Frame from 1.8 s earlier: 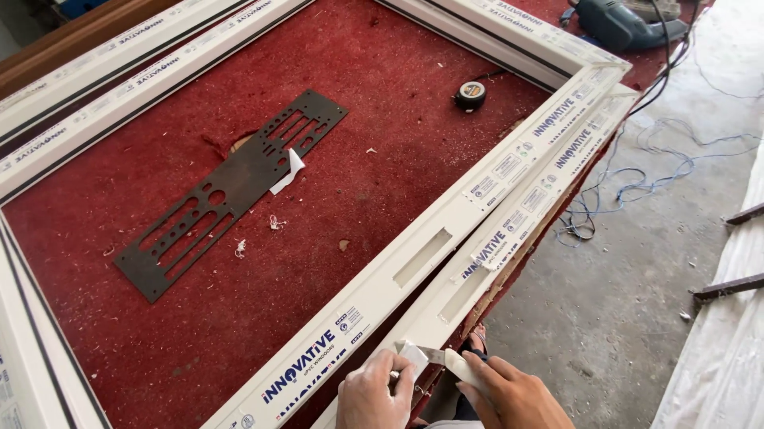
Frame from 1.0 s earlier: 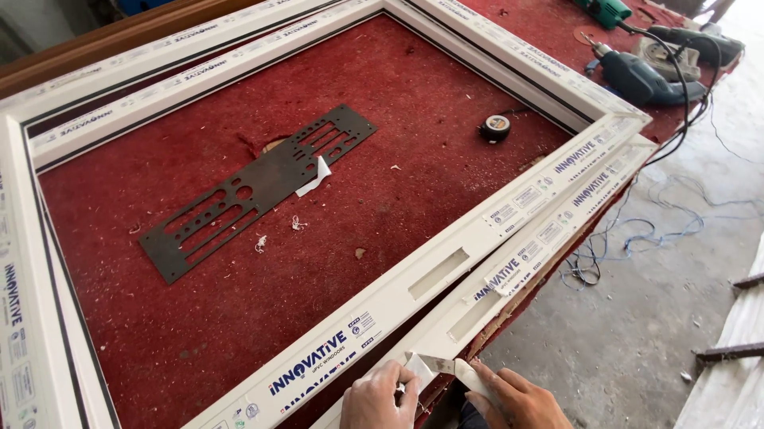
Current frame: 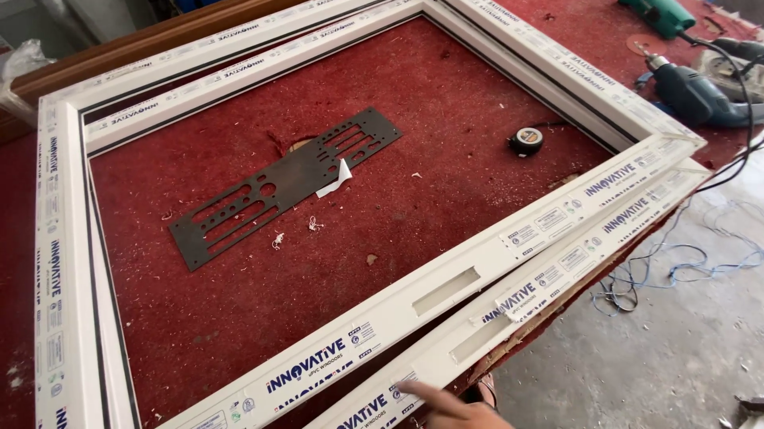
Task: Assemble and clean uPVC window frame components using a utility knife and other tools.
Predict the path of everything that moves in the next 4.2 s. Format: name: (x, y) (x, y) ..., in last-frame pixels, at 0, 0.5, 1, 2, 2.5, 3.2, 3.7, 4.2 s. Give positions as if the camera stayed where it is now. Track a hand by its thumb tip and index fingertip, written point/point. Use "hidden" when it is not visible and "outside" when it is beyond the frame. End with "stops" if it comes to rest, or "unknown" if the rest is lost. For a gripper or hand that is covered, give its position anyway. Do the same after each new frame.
white utility knife: (516, 367) (576, 328) (619, 337) (604, 335) (561, 285) (583, 314) (550, 334) (544, 329)
printed strip of protective film: (513, 303) (513, 303) (513, 303) (513, 303) (529, 282) (533, 276) (545, 270) (550, 273)
left hand: (413, 407)/(408, 409) (451, 396)/(443, 392) (494, 316)/(485, 317) (511, 306)/(509, 299) (552, 277)/(549, 262) (557, 285)/(556, 272) (563, 276)/(562, 262) (561, 281)/(557, 267)
right hand: (430, 424)/(447, 428) (559, 341)/(527, 320) (616, 336)/(595, 348) (603, 339)/(585, 345) (538, 296)/(535, 295) (593, 313)/(576, 316) (554, 325)/(546, 343) (548, 322)/(543, 341)

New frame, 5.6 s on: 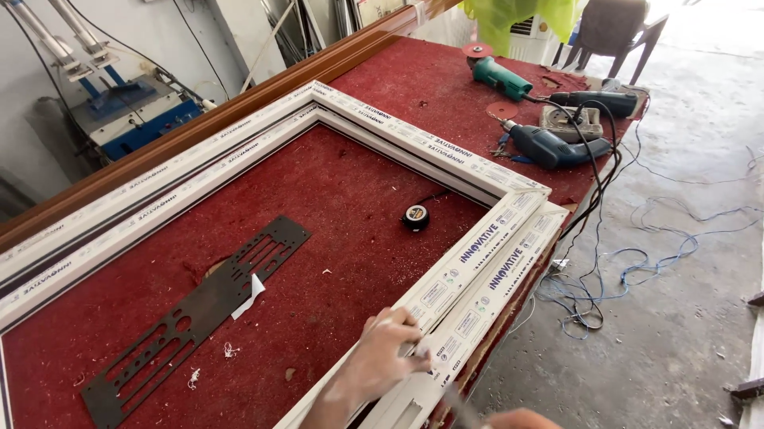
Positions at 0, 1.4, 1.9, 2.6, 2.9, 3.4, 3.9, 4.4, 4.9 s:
white utility knife: (470, 417) (459, 408) (468, 416) outside outside outside outside outside outside
right hand: (489, 416)/(489, 413) (450, 396)/(447, 402) (464, 410)/(461, 417) outside outside outside outside outside outside

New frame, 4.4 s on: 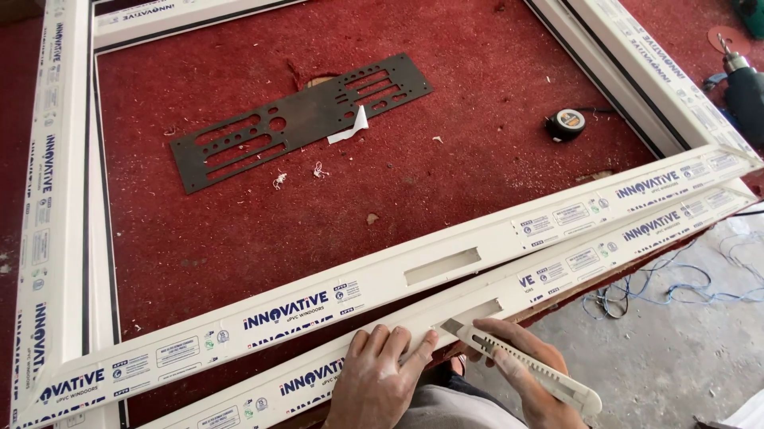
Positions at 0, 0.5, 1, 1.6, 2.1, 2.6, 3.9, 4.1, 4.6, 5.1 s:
white utility knife: (525, 366) (508, 382) (483, 384) (482, 381) (555, 334) (499, 337) (509, 303) (531, 297) (586, 291) (603, 317)
left hand: (418, 361)/(430, 340) (433, 358)/(422, 317) (434, 359)/(431, 314) (430, 354)/(429, 319) (428, 353)/(409, 352) (455, 349)/(406, 308) (382, 335)/(379, 300) (345, 343)/(367, 307) (410, 334)/(405, 344) (493, 332)/(493, 296)
right hand: (497, 353)/(481, 327) (481, 365)/(472, 342) (459, 371)/(456, 337) (456, 359)/(443, 337) (514, 334)/(497, 307) (456, 325)/(456, 325) (480, 287)/(470, 305) (505, 276)/(490, 293) (558, 276)/(536, 272) (578, 309)/(560, 288)

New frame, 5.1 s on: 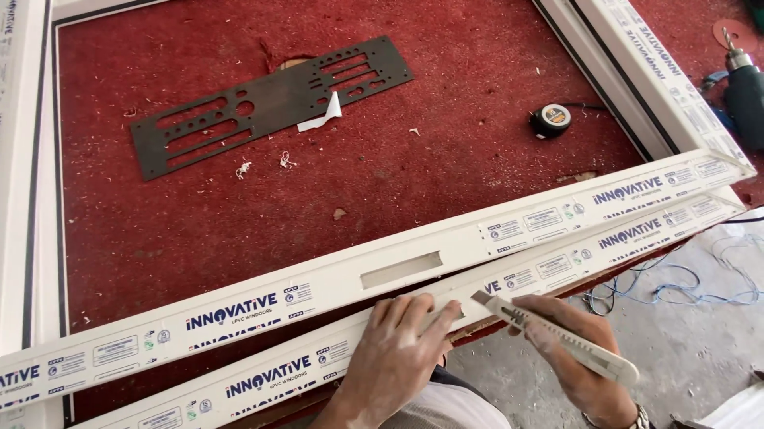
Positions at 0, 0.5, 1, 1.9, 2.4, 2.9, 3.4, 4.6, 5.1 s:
white utility knife: (559, 338) (554, 323) (516, 291) (494, 283) (557, 319) (539, 334) (524, 313) hidden (649, 240)
left hand: (447, 346)/(451, 308) (482, 340)/(449, 284) (494, 329)/(451, 285) (473, 312)/(446, 283) (484, 345)/(456, 288) (475, 335)/(470, 306) (474, 338)/(464, 307) (543, 340)/(532, 353) (320, 372)/(307, 357)
right hand: (533, 328)/(519, 304) (519, 322)/(510, 299) (490, 284)/(483, 298) (471, 273)/(471, 285) (549, 314)/(526, 310) (513, 340)/(493, 315) (503, 327)/(487, 316) unknown

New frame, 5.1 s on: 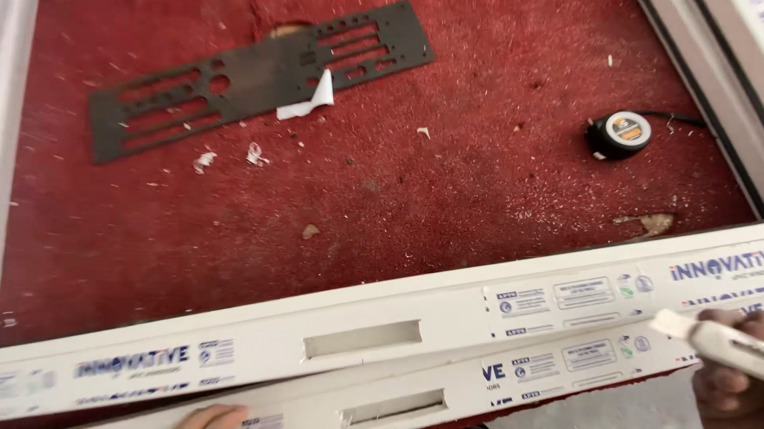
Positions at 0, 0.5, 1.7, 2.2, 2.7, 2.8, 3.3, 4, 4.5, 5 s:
white utility knife: (723, 344) (689, 382) outside outside outside outside outside outside outside outside
left hand: (271, 426)/(261, 403) (293, 417)/(284, 400) outside outside outside outside outside/(241, 424) (238, 415)/(213, 370) (210, 424)/(194, 374) (199, 428)/(194, 384)
right hand: (741, 327)/(707, 325) (696, 383)/(657, 363) outside outside outside outside outside (424, 403)/outside (405, 412)/outside outside

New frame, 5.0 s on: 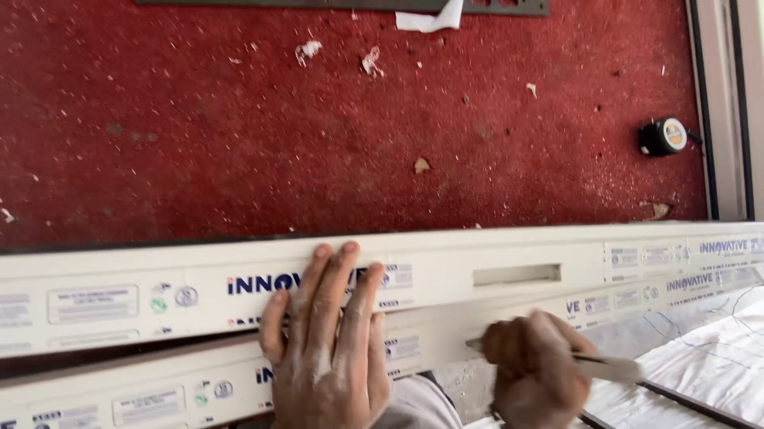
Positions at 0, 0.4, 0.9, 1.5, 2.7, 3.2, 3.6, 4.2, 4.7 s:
white utility knife: (563, 360) (575, 356) (575, 339) (557, 350) (681, 369) (634, 306) (619, 304) (530, 290) (524, 288)
left hand: (377, 320)/(371, 275) (372, 334)/(370, 282) (369, 347)/(368, 289) (373, 346)/(371, 287) (382, 342)/(385, 309) (469, 352)/(460, 326) (481, 335)/(458, 320) (492, 330)/(464, 310) (492, 316)/(460, 312)
right hand: (539, 324)/(539, 374) (563, 316)/(554, 362) (561, 303)/(557, 350) (540, 304)/(535, 355) (756, 348)/(689, 359) (703, 308)/(605, 309) (665, 305)/(586, 319) (575, 303)/(572, 310) (604, 295)/(597, 306)

